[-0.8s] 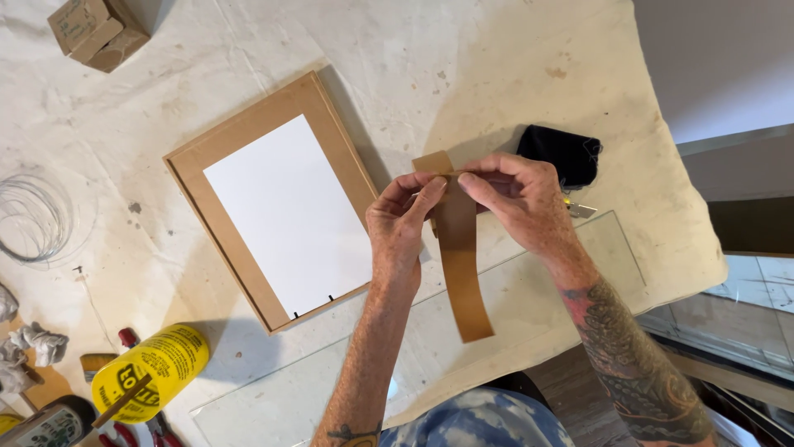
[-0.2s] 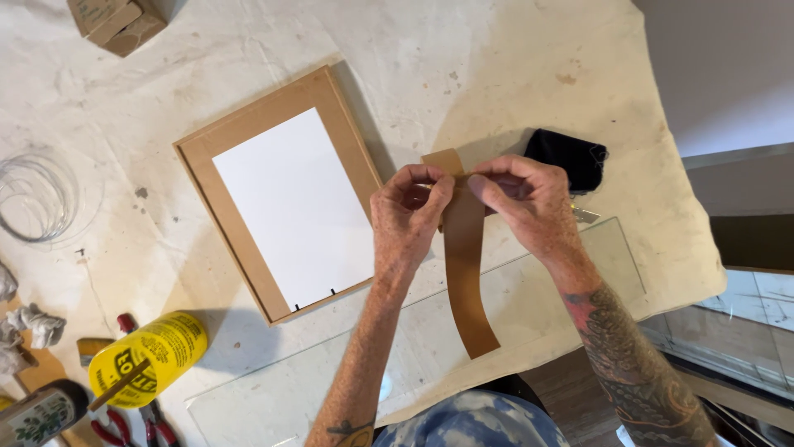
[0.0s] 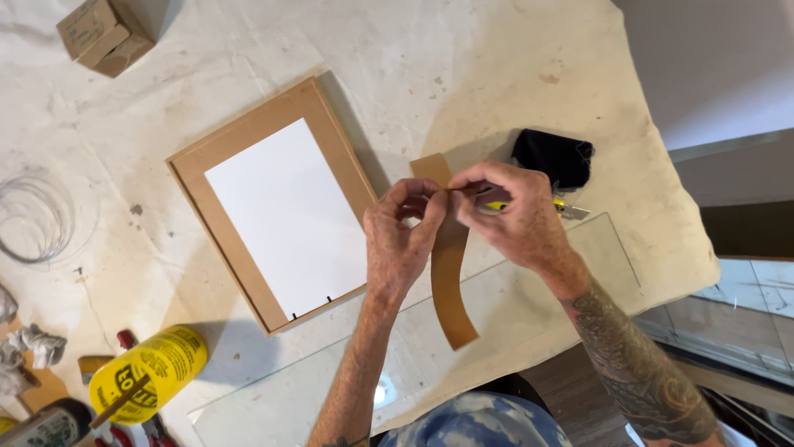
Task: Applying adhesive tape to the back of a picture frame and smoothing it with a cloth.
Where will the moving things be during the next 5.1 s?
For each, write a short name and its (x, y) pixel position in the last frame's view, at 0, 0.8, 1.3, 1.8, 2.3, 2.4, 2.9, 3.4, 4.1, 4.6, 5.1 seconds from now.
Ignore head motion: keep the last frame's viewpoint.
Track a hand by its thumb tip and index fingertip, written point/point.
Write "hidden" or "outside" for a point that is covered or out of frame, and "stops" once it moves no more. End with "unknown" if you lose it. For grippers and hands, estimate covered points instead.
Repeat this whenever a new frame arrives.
strip of brown adhesive tape: (447, 273) (446, 286) (446, 274) (452, 293) (457, 300) (455, 306) (465, 292) (456, 296) (465, 287) (450, 289) (457, 288)
yellow and black utility knife: (527, 206) (527, 206) (527, 206) (527, 206) (527, 206) (527, 206) (527, 206) (527, 206) (520, 211) (609, 194) (565, 180)
left hand: (444, 194)/(442, 191) (441, 224)/(446, 218) (427, 230)/(431, 216) (453, 243)/(455, 243) (443, 246)/(446, 237) (445, 246)/(450, 240) (389, 250)/(394, 241) (449, 248)/(451, 244) (411, 223)/(413, 211) (414, 217)/(422, 201) (422, 214)/(427, 195)
right hand: (446, 197)/(448, 183) (454, 225)/(449, 214) (465, 232)/(467, 220) (474, 234)/(479, 226) (468, 244)/(463, 236) (466, 246)/(462, 239) (478, 243)/(475, 237) (463, 245)/(464, 238) (512, 229)/(521, 191) (608, 195)/(602, 174) (567, 168)/(558, 167)

